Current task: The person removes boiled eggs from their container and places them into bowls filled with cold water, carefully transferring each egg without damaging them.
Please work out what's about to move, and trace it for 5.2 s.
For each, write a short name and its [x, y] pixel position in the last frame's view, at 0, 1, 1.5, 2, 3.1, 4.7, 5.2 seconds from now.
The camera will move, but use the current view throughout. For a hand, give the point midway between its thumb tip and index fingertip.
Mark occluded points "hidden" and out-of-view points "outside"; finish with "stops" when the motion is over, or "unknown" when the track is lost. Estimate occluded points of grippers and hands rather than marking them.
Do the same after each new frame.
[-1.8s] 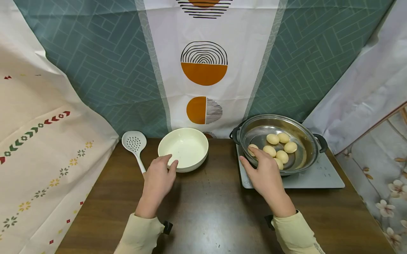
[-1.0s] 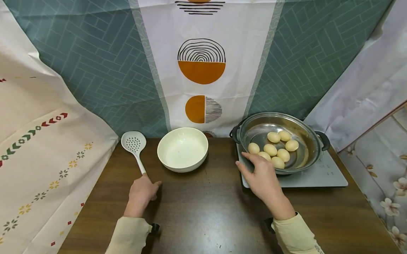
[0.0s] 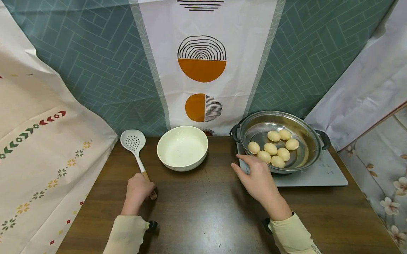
white slotted spoon with wooden handle: [136, 152] [135, 153] [134, 153] [130, 151] [123, 114] [203, 113] [210, 115]
left hand: [147, 187] [150, 177] [146, 172] [146, 172] [151, 161] [173, 155] [176, 155]
right hand: [232, 161] [236, 158] [249, 152] [253, 151] [288, 130] [326, 132] [323, 137]

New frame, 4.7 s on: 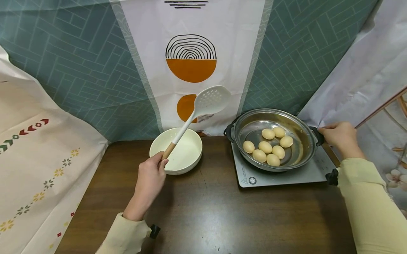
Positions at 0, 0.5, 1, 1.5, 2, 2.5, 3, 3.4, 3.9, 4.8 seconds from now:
white slotted spoon with wooden handle: [195, 115] [202, 117] [215, 113] [230, 110] [240, 111] [242, 118] [243, 125] [241, 126] [246, 128] [261, 148]
pale boiled egg: [268, 134] [268, 134] [268, 134] [268, 134] [268, 134] [268, 134] [268, 134] [268, 134] [268, 134] [280, 154]
pale boiled egg: [286, 142] [286, 142] [286, 142] [286, 142] [286, 142] [286, 142] [286, 142] [286, 142] [286, 142] [299, 150]
pale boiled egg: [279, 152] [279, 152] [279, 152] [279, 152] [279, 152] [279, 152] [279, 152] [279, 152] [279, 152] [294, 160]
left hand: [165, 160] [169, 159] [175, 149] [184, 140] [198, 135] [206, 134] [214, 137] [213, 137] [217, 139] [228, 155]
right hand: [319, 129] [317, 133] [317, 136] [318, 137] [322, 139] stops

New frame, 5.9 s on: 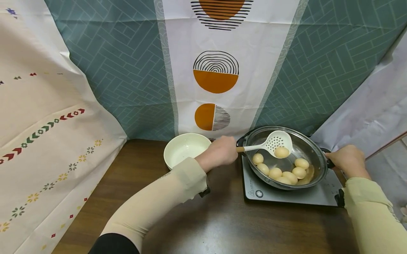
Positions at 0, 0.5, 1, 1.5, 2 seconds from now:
white slotted spoon with wooden handle: [265, 146] [261, 145] [256, 139] [245, 133] [226, 130]
pale boiled egg: [282, 152] [278, 150] [275, 145] [265, 135] [245, 131]
left hand: [230, 154] [227, 153] [219, 150] [208, 146] [188, 147]

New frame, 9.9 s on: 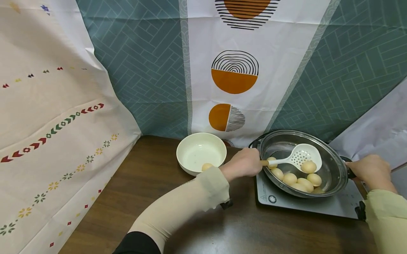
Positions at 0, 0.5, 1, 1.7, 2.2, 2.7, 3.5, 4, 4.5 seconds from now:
white slotted spoon with wooden handle: [289, 160] [285, 157] [279, 150] [263, 139] [248, 133] [232, 133] [204, 135] [194, 141] [189, 147]
pale boiled egg: [308, 167] [303, 162] [296, 154] [282, 141] [267, 133] [250, 133] [221, 134] [210, 140] [205, 147]
left hand: [256, 168] [249, 164] [240, 160] [225, 151] [209, 150] [195, 149] [167, 155] [156, 160] [153, 164]

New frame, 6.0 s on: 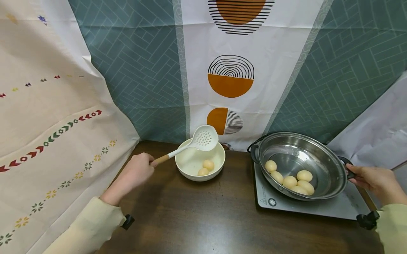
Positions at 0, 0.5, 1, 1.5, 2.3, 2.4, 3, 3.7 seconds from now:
white slotted spoon with wooden handle: [190, 145] [220, 136] [245, 136] [261, 144] [277, 153] [277, 154] [283, 160] [291, 170]
pale boiled egg: [305, 176] [305, 176] [305, 176] [305, 176] [305, 176] [305, 176] [305, 176] [317, 184]
left hand: [153, 165] [180, 156] [205, 154] [223, 157] [244, 163] [245, 164] [250, 170] [256, 176]

